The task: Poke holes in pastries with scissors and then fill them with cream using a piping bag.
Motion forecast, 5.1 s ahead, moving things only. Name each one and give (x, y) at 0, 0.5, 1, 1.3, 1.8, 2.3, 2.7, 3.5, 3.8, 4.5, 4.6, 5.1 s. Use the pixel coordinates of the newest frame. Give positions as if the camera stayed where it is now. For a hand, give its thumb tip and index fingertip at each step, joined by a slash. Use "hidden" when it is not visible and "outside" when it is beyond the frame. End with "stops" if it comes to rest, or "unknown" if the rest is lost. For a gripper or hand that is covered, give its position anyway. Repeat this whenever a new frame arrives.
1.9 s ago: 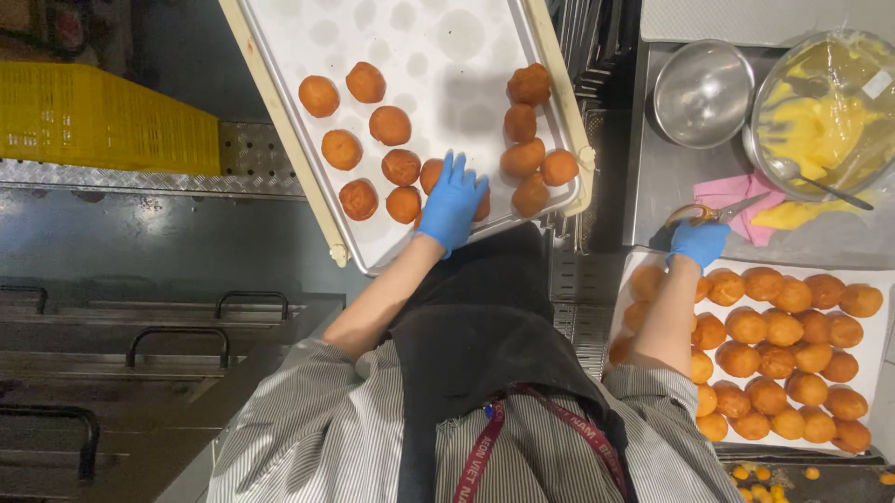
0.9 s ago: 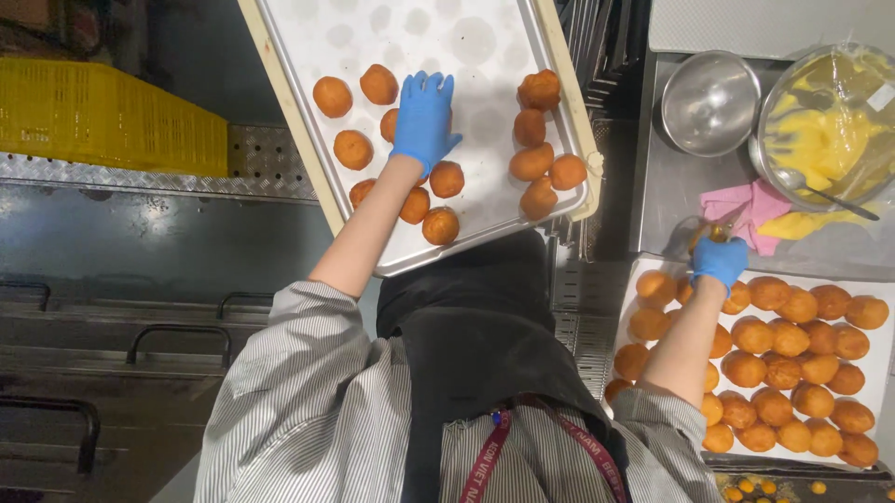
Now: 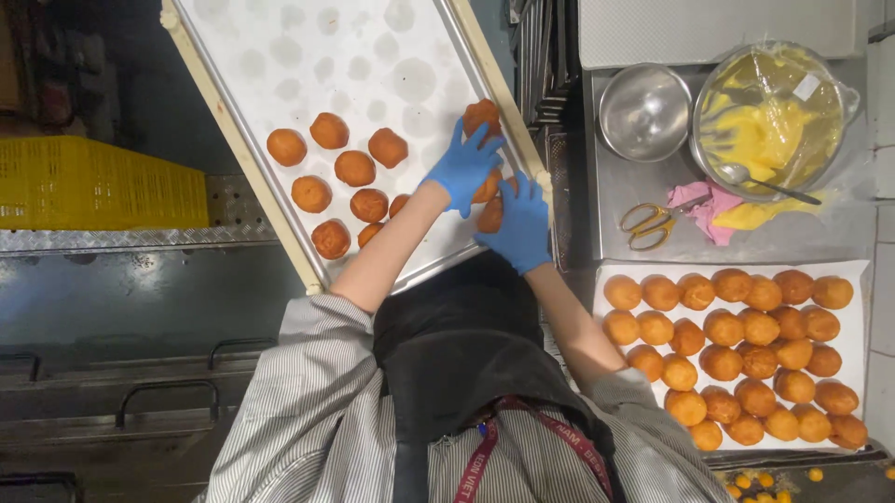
beige tray trolley: (357, 119) (357, 119) (357, 119) (357, 119) (357, 119) (357, 119) (357, 119) (352, 106) (353, 102) (385, 10) outside outside
handful of fried pastries: (484, 182) (471, 188) (469, 208) (475, 210) (651, 107) (657, 107) (659, 116) (626, 126) (626, 126) (626, 126) (626, 126) hidden
handful of fried pastries: (498, 210) (516, 177) (461, 138) (468, 153) (678, 120) (673, 136) (665, 143) (653, 110) (653, 110) (653, 110) (653, 110) hidden
left hand: (464, 210)/(494, 161) (480, 208)/(489, 190) (476, 219)/(475, 202) (480, 217)/(480, 197) (660, 120)/(657, 89) (660, 120)/(661, 96) (660, 127)/(663, 91) (267, 180)/(250, 166) (310, 266)/(282, 264) (241, 115)/(207, 94) (243, 41)/(212, 24) (315, 86)/(294, 81)
right hand: (473, 236)/(497, 185) (506, 193)/(513, 155) (460, 152)/(453, 123) (468, 162)/(466, 142) (640, 134)/(683, 104) (637, 153)/(670, 126) (648, 164)/(674, 130) (516, 171)/(518, 159) (498, 155)/(514, 124) (473, 146)/(496, 121) (498, 84)/(520, 67) outside

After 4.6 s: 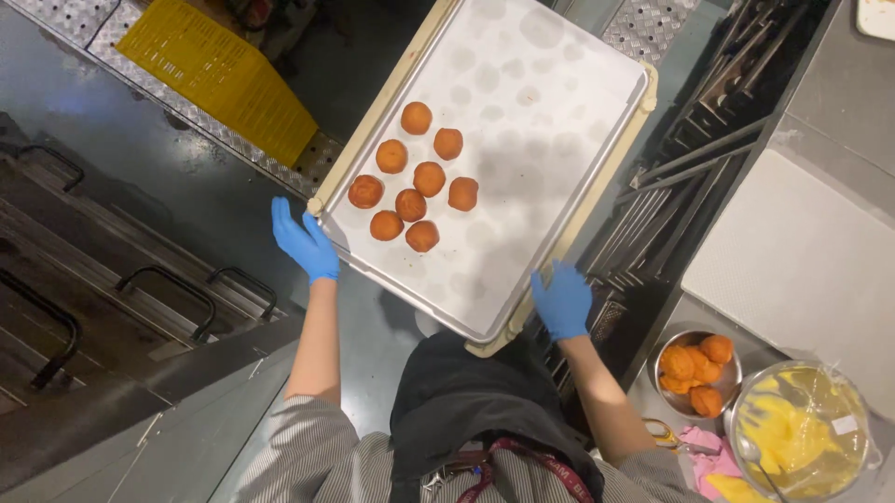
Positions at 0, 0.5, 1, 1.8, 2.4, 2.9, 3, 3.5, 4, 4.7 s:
beige tray trolley: (484, 165) (511, 117) stops
grease-spotted paper sheet: (487, 161) (487, 161) (497, 154) (498, 137) (507, 131) (502, 138) (497, 143) (505, 142) (514, 163) (507, 147)
round fried pastry: (463, 193) (463, 193) (463, 193) (463, 193) (463, 193) (463, 193) (463, 193) (483, 171) (495, 173) (480, 178)
cluster of fried pastries: (410, 177) (410, 177) (410, 177) (410, 177) (410, 177) (410, 177) (410, 177) (447, 145) (452, 150) (453, 132)
left hand: (315, 214)/(290, 198) (368, 246)/(349, 239) (407, 263)/(395, 261) (441, 237)/(415, 238) (413, 223)/(409, 230) (372, 193)/(362, 196) (376, 192)/(368, 191) (414, 187)/(406, 178) (419, 206)/(408, 193) (395, 158)/(394, 145)
right hand: (535, 273)/(555, 259) (602, 54)/(612, 36) (576, 53)/(591, 46) (592, 32)/(601, 30) (596, 32)/(599, 36) (553, 37)/(568, 35) (556, 28)/(566, 27) (574, 44)/(579, 27) (604, 72)/(576, 69) (604, 86)/(582, 75)

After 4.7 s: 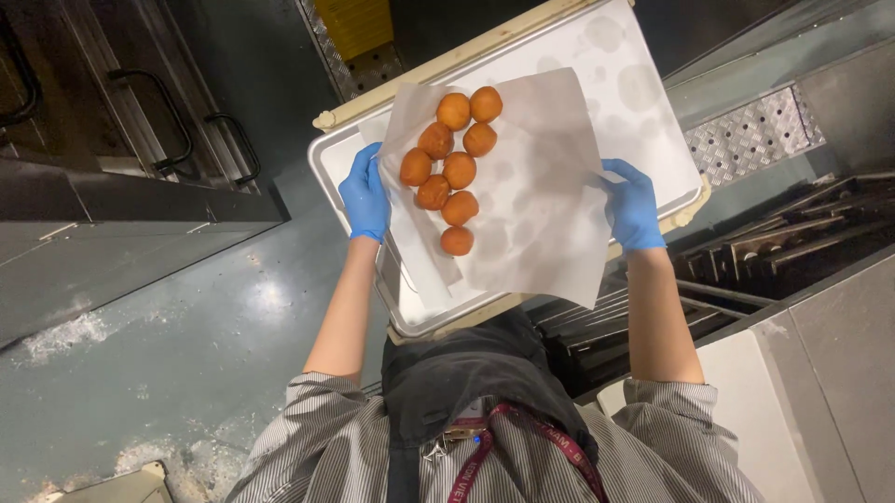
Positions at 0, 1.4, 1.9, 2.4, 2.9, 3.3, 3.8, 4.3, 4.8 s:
beige tray trolley: (503, 165) (503, 165) (503, 165) (503, 165) (503, 165) (503, 165) (503, 165) (335, 180) (315, 137)
grease-spotted paper sheet: (501, 189) (685, 303) (691, 319) (695, 316) (681, 307) stops
round fried pastry: (459, 208) (641, 287) (670, 312) (663, 331) stops
cluster of fried pastries: (450, 154) (674, 248) (698, 273) (719, 277) (697, 286) (685, 294) (664, 297) stops
left hand: (373, 161)/(379, 146) (621, 203)/(635, 196) (629, 225)/(625, 215) (652, 262)/(669, 220) (678, 313)/(726, 263) (637, 286)/(637, 251) (410, 251)/(444, 242) (155, 363)/(177, 340) (259, 315)/(312, 300)
right hand: (610, 188)/(595, 166) (785, 352)/(791, 341) (797, 373)/(799, 373) (765, 334)/(809, 337) (715, 279)/(737, 257) (655, 334)/(673, 298) (453, 312)/(477, 280) (390, 289)/(419, 278) (274, 361)/(271, 326)

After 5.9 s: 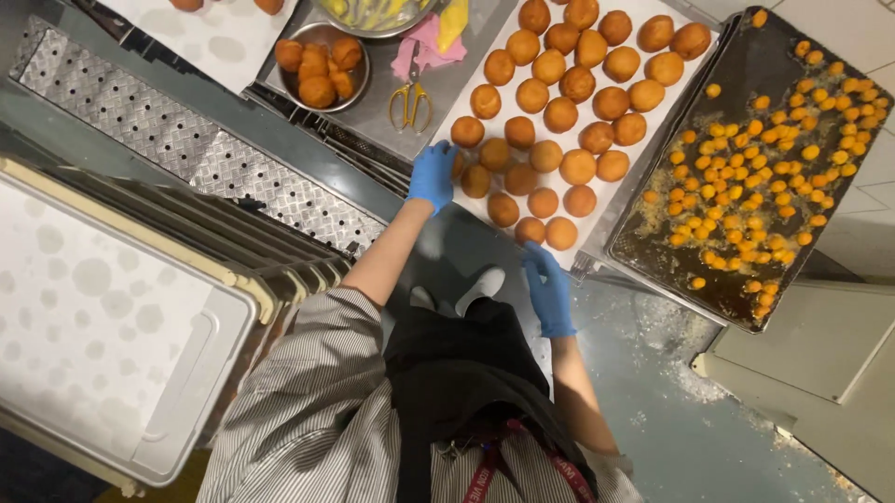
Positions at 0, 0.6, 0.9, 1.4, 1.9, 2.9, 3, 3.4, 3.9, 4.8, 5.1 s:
round fried pastry: (453, 165) (470, 171) (450, 168) (440, 179) stops
round fried pastry: (475, 180) (475, 180) (475, 180) (475, 180) (489, 185) (494, 200) (495, 202) (469, 195) stops
round fried pastry: (502, 210) (502, 210) (502, 210) (502, 210) (502, 210) (502, 210) (502, 210) (502, 210) (515, 206) (538, 195) (539, 208)
left hand: (444, 175)/(457, 141) (486, 188)/(470, 150) (455, 183)/(448, 142) (432, 180)/(447, 160) (482, 201)/(491, 161) (495, 218)/(502, 184) (491, 217)/(504, 189) (464, 206)/(484, 179) (506, 231)/(520, 191) (524, 224)/(542, 184) (524, 233)/(544, 199)
right hand: (530, 263)/(530, 244) (493, 203)/(494, 171) (452, 183)/(454, 155) (455, 227)/(480, 191) (491, 221)/(510, 196) (504, 226)/(508, 202) (503, 234)/(504, 217) (519, 233)/(525, 216) (538, 243)/(546, 229) (525, 248)/(540, 228) (524, 245)/(540, 227)

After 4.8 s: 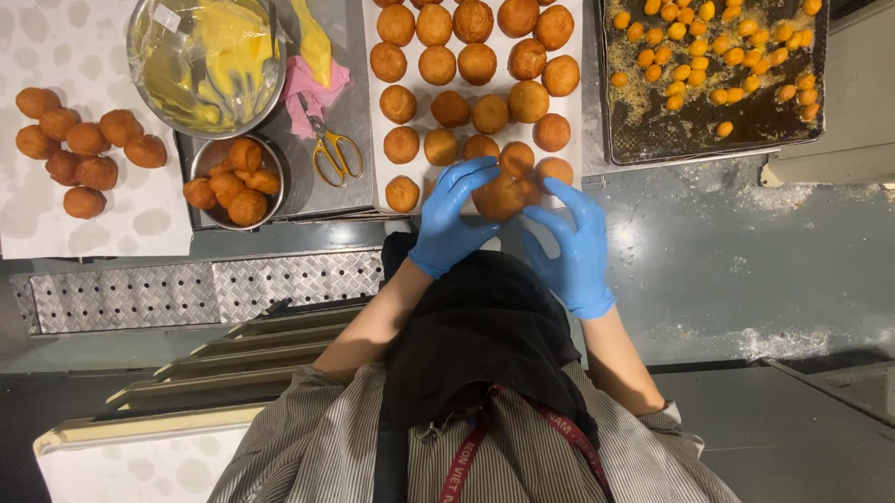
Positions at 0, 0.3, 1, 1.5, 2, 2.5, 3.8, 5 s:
round fried pastry: (498, 196) (507, 207) (494, 190) (478, 193) stops
round fried pastry: (529, 191) (529, 191) (529, 191) (534, 204) (542, 203) (538, 209) hidden (511, 194)
round fried pastry: (554, 175) (554, 175) (554, 175) (554, 175) (554, 175) (554, 175) (568, 188) (557, 191)
left hand: (507, 216)/(496, 171) (513, 223)/(509, 183) (489, 202)/(494, 174) (529, 214)/(536, 196) (549, 224)/(539, 182) (541, 222)/(543, 195) (571, 205)/(579, 175) (403, 167)/(409, 133)
right hand: (524, 235)/(525, 211) (521, 234)/(524, 210) (522, 237)/(533, 189) (559, 225)/(561, 204) (549, 225)/(565, 206) (539, 240)/(540, 206) (571, 227)/(571, 191) (603, 211)/(604, 192)

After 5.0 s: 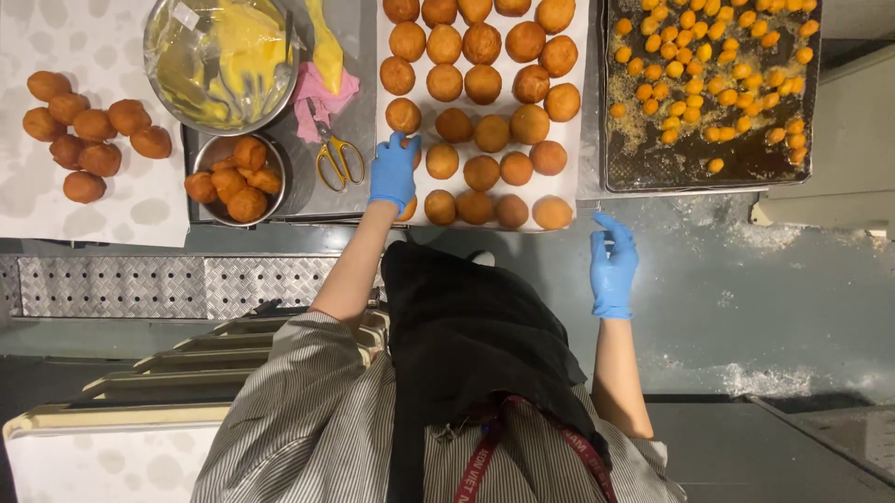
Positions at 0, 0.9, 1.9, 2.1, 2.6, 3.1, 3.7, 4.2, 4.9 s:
round fried pastry: (408, 154) (461, 205) (425, 177) (404, 167) stops
round fried pastry: (441, 161) (441, 161) (441, 161) (441, 161) (477, 175) (479, 194) (499, 211) (427, 163) (434, 168)
round fried pastry: (481, 172) (481, 172) (481, 172) (481, 172) (481, 172) (481, 172) (481, 172) (481, 172) (512, 189)
left hand: (405, 176)/(414, 144) (470, 232)/(461, 178) (430, 188)/(431, 159) (402, 182)/(399, 152) (480, 194)/(474, 150) (475, 203)/(480, 176) (481, 219)/(502, 202) (473, 182)/(474, 148) (515, 209)/(513, 163)
right hand: (595, 236)/(597, 218) (468, 229)/(485, 194) (458, 244)/(450, 196) (485, 230)/(490, 181) (501, 226)/(502, 197) (507, 226)/(499, 194) (504, 237)/(500, 197) (527, 241)/(537, 193) (530, 227)/(521, 198)

